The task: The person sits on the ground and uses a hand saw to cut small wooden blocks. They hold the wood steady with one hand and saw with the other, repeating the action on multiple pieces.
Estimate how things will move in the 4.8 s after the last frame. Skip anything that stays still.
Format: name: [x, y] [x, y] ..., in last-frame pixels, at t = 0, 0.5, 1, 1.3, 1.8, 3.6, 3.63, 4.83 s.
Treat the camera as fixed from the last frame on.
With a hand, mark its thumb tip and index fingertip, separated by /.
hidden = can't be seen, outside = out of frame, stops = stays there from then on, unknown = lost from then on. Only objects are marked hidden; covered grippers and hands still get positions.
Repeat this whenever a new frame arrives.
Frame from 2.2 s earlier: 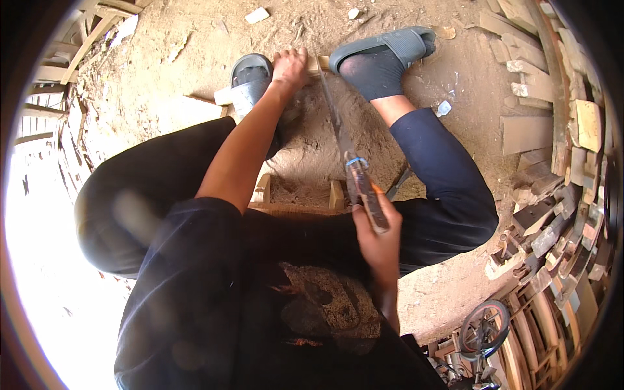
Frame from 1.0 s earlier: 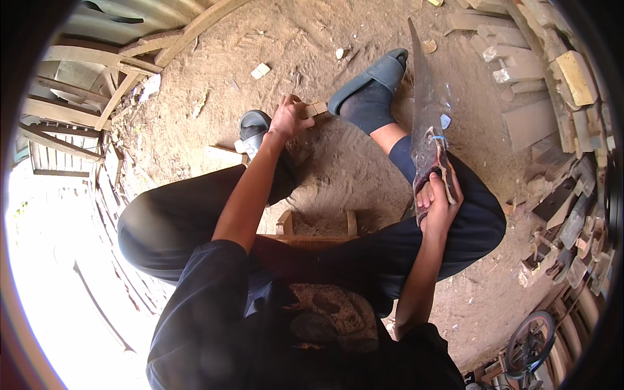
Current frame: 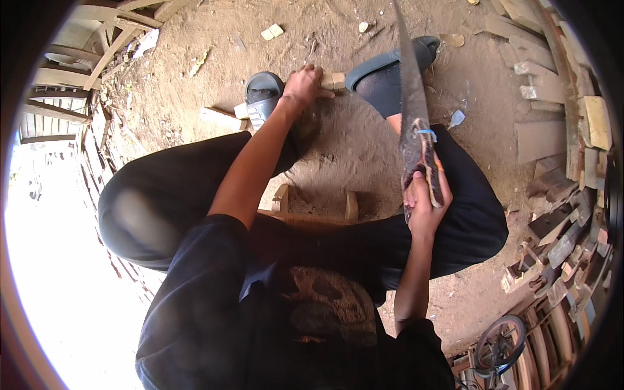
hand saw: [415, 117] [366, 136] [364, 134] [364, 134] [363, 188] [366, 192] [368, 190] [366, 205]
right hand: [417, 176]/[427, 152] [376, 186]/[382, 164] [375, 182]/[378, 161] [375, 181]/[379, 160] [368, 245]/[379, 215] [373, 256]/[386, 221] [374, 258]/[386, 223] [371, 264]/[385, 229]

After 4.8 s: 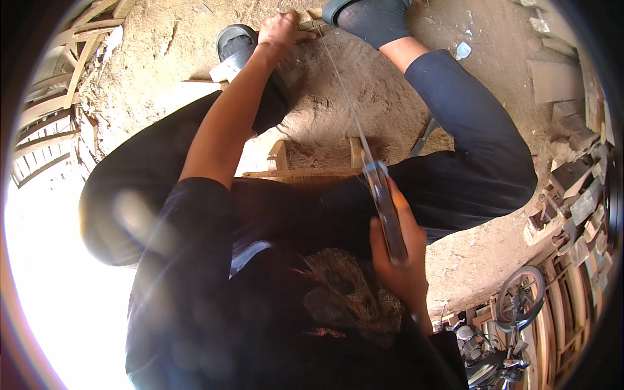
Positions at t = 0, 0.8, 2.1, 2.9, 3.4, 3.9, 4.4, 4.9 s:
hand saw: [368, 151] [367, 144] [372, 143] [378, 156] [375, 145] [374, 152] [361, 127] [371, 151]
right hand: [382, 222]/[394, 178] [382, 214]/[391, 172] [388, 207]/[394, 166] [393, 229]/[407, 194] [389, 214]/[403, 178] [392, 218]/[402, 181] [383, 206]/[391, 165] [387, 219]/[394, 180]

